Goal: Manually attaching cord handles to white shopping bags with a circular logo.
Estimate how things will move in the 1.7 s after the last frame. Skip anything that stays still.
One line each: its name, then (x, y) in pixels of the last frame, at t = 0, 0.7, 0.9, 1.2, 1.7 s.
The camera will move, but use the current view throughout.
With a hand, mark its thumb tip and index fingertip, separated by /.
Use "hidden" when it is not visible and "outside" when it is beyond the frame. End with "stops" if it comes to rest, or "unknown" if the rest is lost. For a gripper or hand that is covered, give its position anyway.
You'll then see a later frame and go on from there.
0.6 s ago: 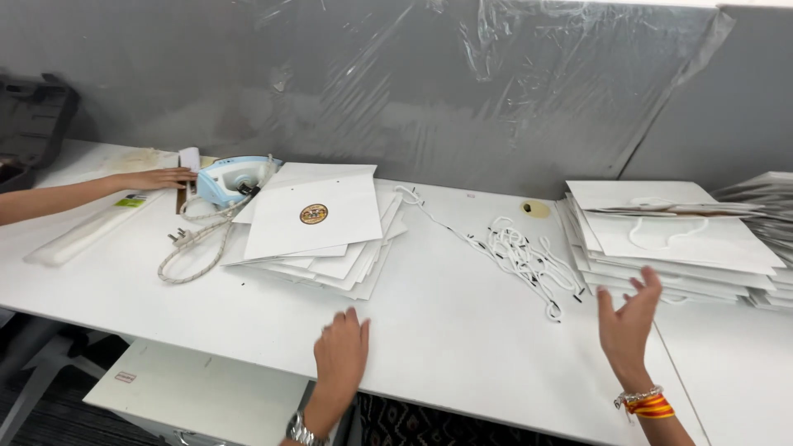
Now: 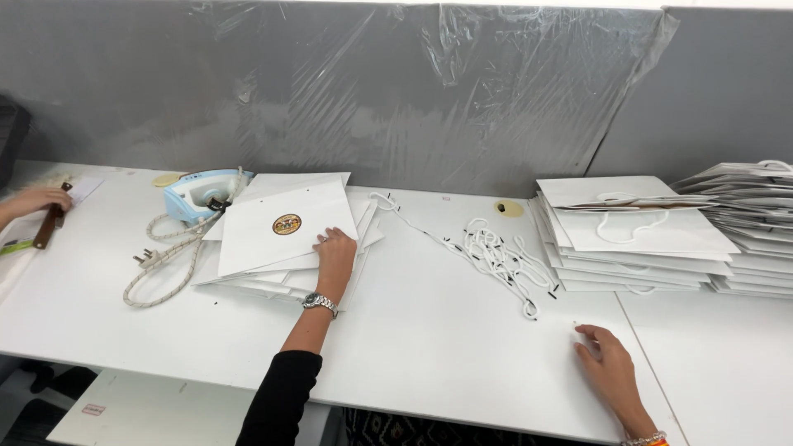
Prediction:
white paper bag with circular logo: (289, 222) (443, 346) (442, 353) (439, 352) (437, 360)
left hand: (336, 246)/(334, 227) (413, 423)/(432, 409) (383, 410)/(394, 404) (420, 337)/(426, 337) (474, 315)/(450, 343)
right hand: (577, 344)/(580, 328) (568, 341)/(571, 325) (565, 330)/(565, 317) (494, 295)/(492, 293) (475, 353)/(483, 333)

